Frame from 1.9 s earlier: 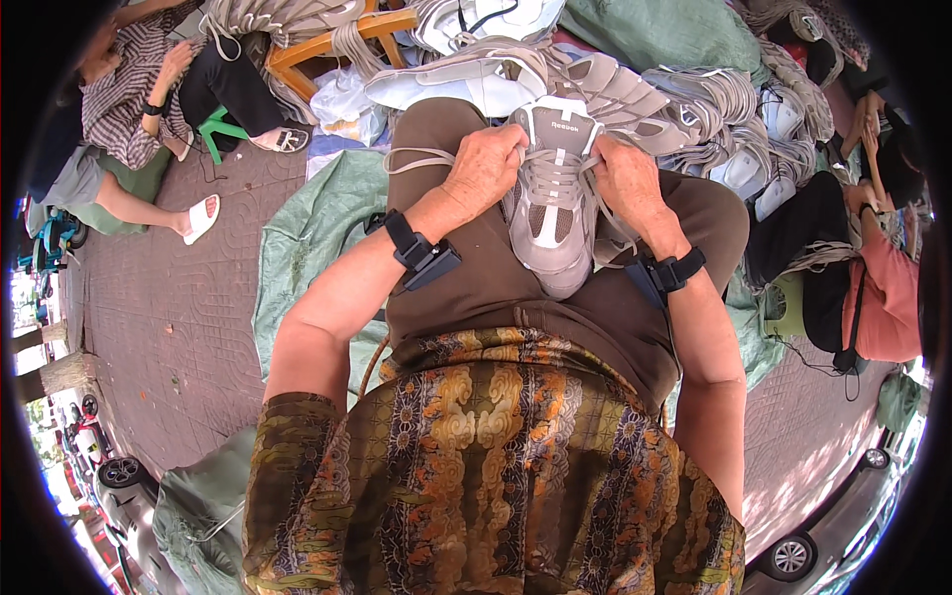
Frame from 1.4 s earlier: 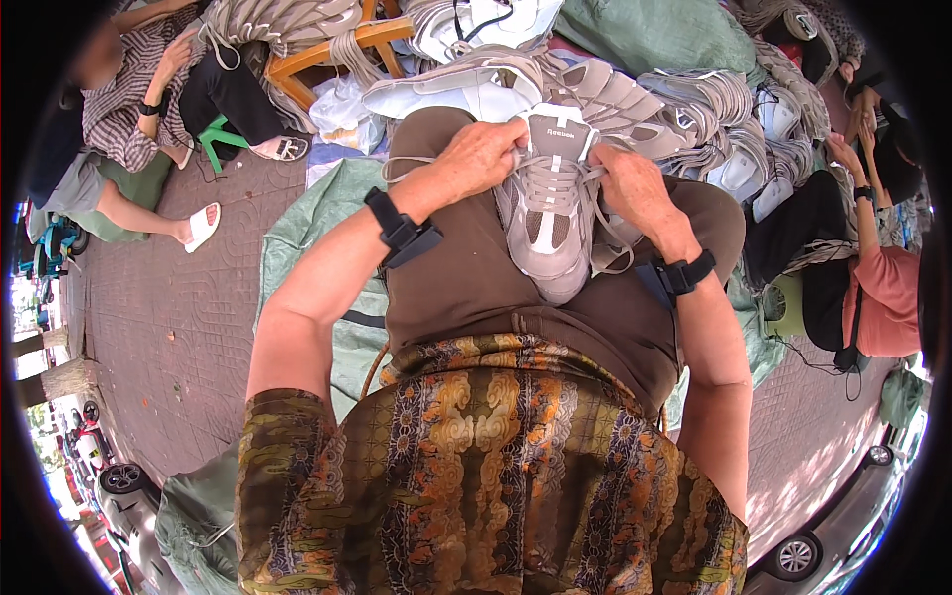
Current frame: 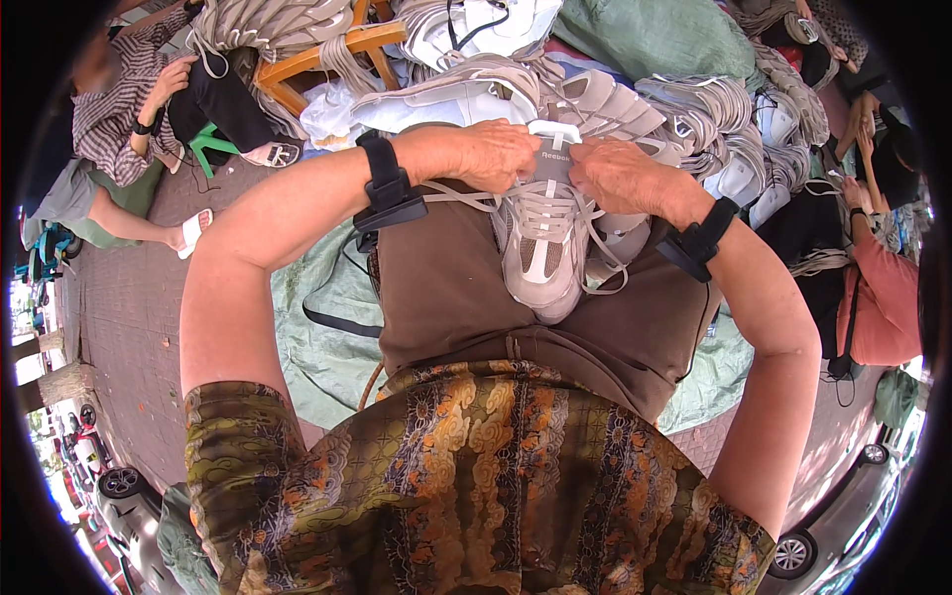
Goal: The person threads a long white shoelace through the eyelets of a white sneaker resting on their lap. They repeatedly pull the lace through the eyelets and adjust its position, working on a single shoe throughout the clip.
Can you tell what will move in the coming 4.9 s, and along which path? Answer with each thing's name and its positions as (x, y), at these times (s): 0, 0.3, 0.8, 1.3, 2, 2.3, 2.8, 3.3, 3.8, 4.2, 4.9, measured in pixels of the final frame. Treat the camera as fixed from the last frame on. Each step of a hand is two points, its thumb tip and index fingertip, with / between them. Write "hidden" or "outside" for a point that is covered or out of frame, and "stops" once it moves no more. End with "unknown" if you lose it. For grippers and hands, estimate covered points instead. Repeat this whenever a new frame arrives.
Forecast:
grey and white sneaker upper: (544, 235) (542, 232) (542, 234) (536, 299) (547, 224) stops
long flat pale shoelace: (544, 214) (544, 211) (545, 211) (586, 407) (548, 197) (547, 198) (551, 191) (548, 189) (546, 187) (551, 191) (544, 180)
left hand: (510, 176)/(509, 178) (516, 172)/(515, 171) (536, 180)/(537, 175) (579, 530)/(582, 519) (499, 176)/(502, 156) (500, 168)/(499, 160) (467, 144)/(467, 142) (343, 146)/(340, 147) (346, 145)/(350, 136) (444, 149)/(458, 130) (456, 153)/(450, 154)
right hand: (584, 184)/(587, 182) (577, 184)/(579, 183) (568, 157)/(569, 160) (301, 224)/(315, 219) (575, 218)/(582, 208) (577, 204)/(579, 198) (632, 181)/(626, 184) (591, 170)/(585, 170) (591, 175)/(584, 169) (631, 158)/(622, 150) (534, 238)/(542, 231)

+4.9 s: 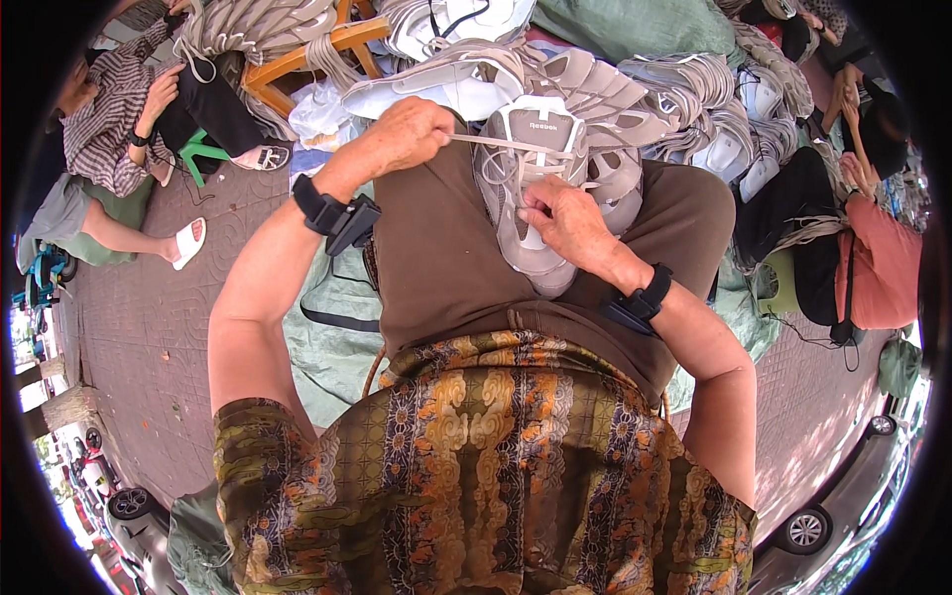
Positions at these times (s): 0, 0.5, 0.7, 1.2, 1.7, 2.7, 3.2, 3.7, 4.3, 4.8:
left hand: (444, 137)/(439, 138) (437, 117)/(444, 99) (504, 169)/(507, 157) (514, 159)/(510, 152) (515, 156)/(524, 149) (504, 139)/(510, 129) (482, 136)/(488, 115) (425, 128)/(428, 121) (292, 171)/(292, 165) (275, 209)/(277, 205)
right hand: (527, 215)/(534, 208) (589, 177)/(589, 187) (634, 152)/(632, 166) (657, 124)/(650, 119) (701, 146)/(695, 140) (733, 121)/(733, 118) (673, 158)/(673, 134) (630, 182)/(642, 184) (787, 179)/(786, 171) (795, 217)/(796, 224)

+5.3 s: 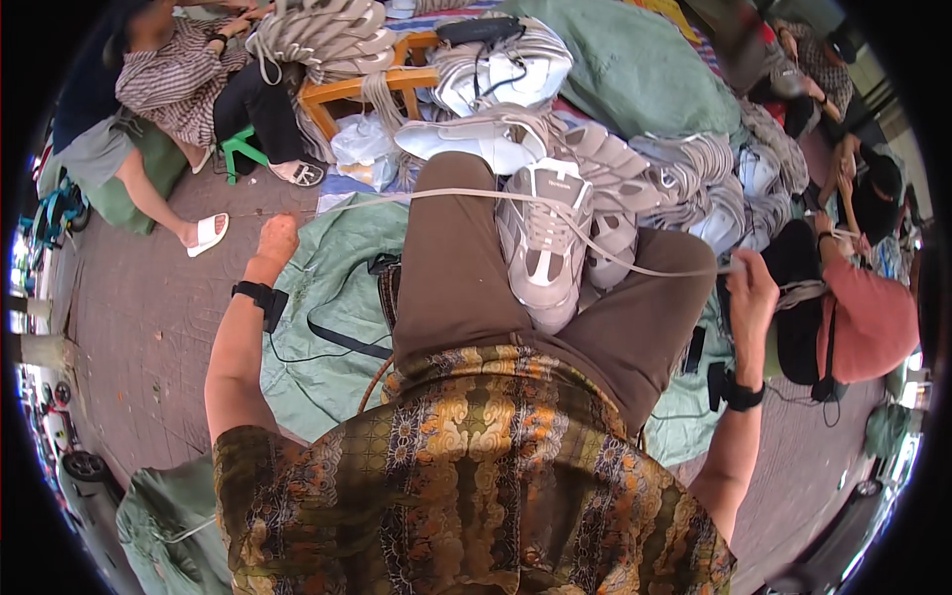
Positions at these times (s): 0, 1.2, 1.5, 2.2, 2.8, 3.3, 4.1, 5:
long flat pale shoelace: (547, 217) (550, 224) (550, 225) (551, 225) (550, 228) (550, 234) (548, 232) (539, 238)
left hand: (288, 228)/(292, 225) (509, 193)/(520, 186) (515, 190)/(518, 186) (522, 187)/(539, 178) (529, 191)/(536, 188) (520, 199)/(523, 200) (536, 194)/(529, 191) (521, 213)/(535, 207)
right hand: (739, 265)/(736, 256) (596, 214)/(593, 208) (591, 211)/(591, 199) (599, 206)/(590, 192) (591, 206)/(585, 193) (592, 209)/(585, 203) (574, 195)/(585, 204) (547, 191)/(551, 188)

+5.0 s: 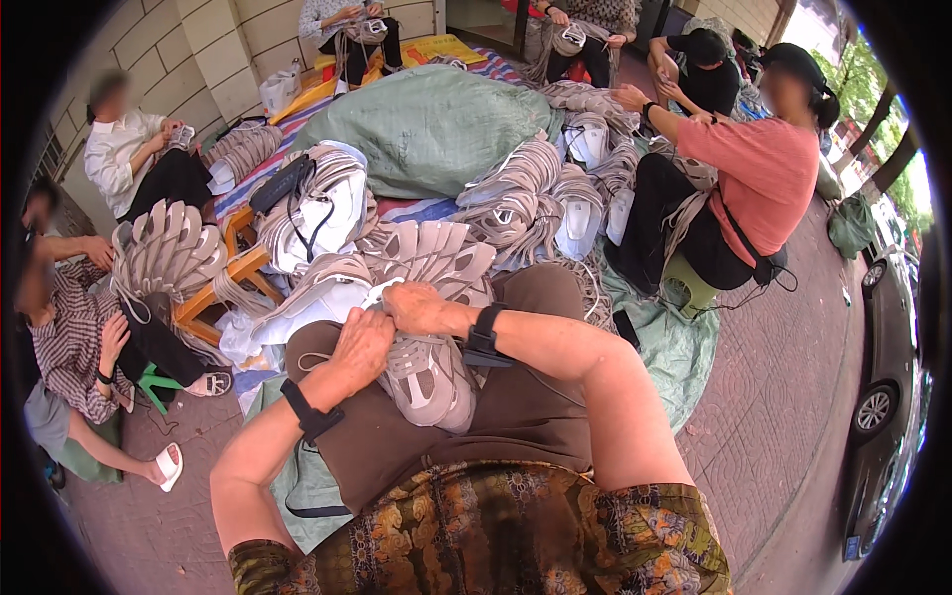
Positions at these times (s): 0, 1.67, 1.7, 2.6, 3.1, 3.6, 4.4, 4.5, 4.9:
long flat pale shoelace: (409, 356) (406, 344) (406, 345) (402, 338) stops
left hand: (380, 346)/(388, 334) (372, 309)/(369, 310) (371, 310)/(368, 310) (291, 332)/(290, 318) (365, 355)/(362, 353) (371, 316)/(369, 307) (370, 331)/(377, 320) stops
right hand: (393, 311)/(396, 304) (444, 333)/(440, 330) (443, 327)/(441, 326) (431, 303)/(422, 298) (420, 311)/(419, 305) (428, 310)/(430, 308) (458, 279)/(451, 277) (464, 270)/(456, 265) (499, 248)/(499, 249)

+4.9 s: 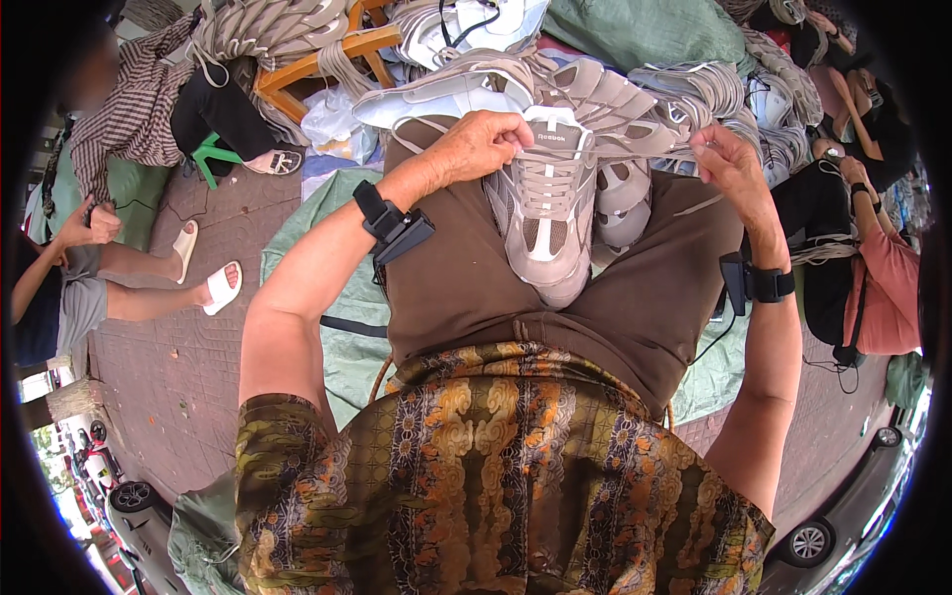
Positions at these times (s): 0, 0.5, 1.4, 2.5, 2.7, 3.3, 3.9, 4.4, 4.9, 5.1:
left hand: (513, 148)/(526, 146) (499, 132)/(512, 116) (489, 131)/(497, 125) (394, 134)/(401, 126) (363, 139)/(366, 132) (323, 151)/(325, 146) (371, 117)/(383, 104) (503, 138)/(510, 133) (494, 140)/(503, 136) (496, 143)/(504, 138)
right hand: (695, 147)/(693, 147) (718, 163)/(719, 143) (584, 171)/(582, 160) (605, 174)/(608, 167) (641, 161)/(640, 157) (755, 205)/(754, 203) (732, 215)/(730, 214) (602, 155)/(602, 147) stops

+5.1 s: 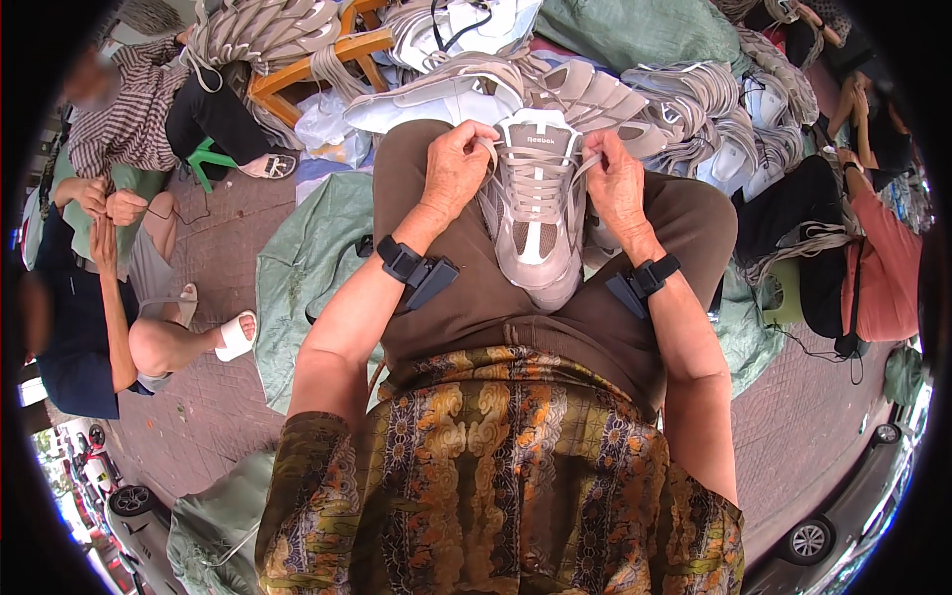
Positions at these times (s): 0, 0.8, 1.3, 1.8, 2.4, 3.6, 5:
grey and white sneaker upper: (535, 213) (539, 212) (541, 211) (537, 210) (550, 208) (557, 208) (533, 211)
long flat pale shoelace: (535, 181) (541, 182) (542, 182) (537, 181) (551, 179) (556, 181) (533, 181)
left hand: (486, 143)/(495, 139) (486, 146)/(494, 129) (490, 149)/(503, 129) (488, 150)/(514, 133) (513, 151)/(530, 139) (550, 154)/(548, 149) (481, 156)/(479, 154)
right hand: (591, 153)/(592, 146) (586, 153)/(585, 148) (588, 157)/(584, 147) (603, 162)/(580, 135) (604, 165)/(582, 142) (592, 147)/(592, 145) (579, 201)/(578, 190)

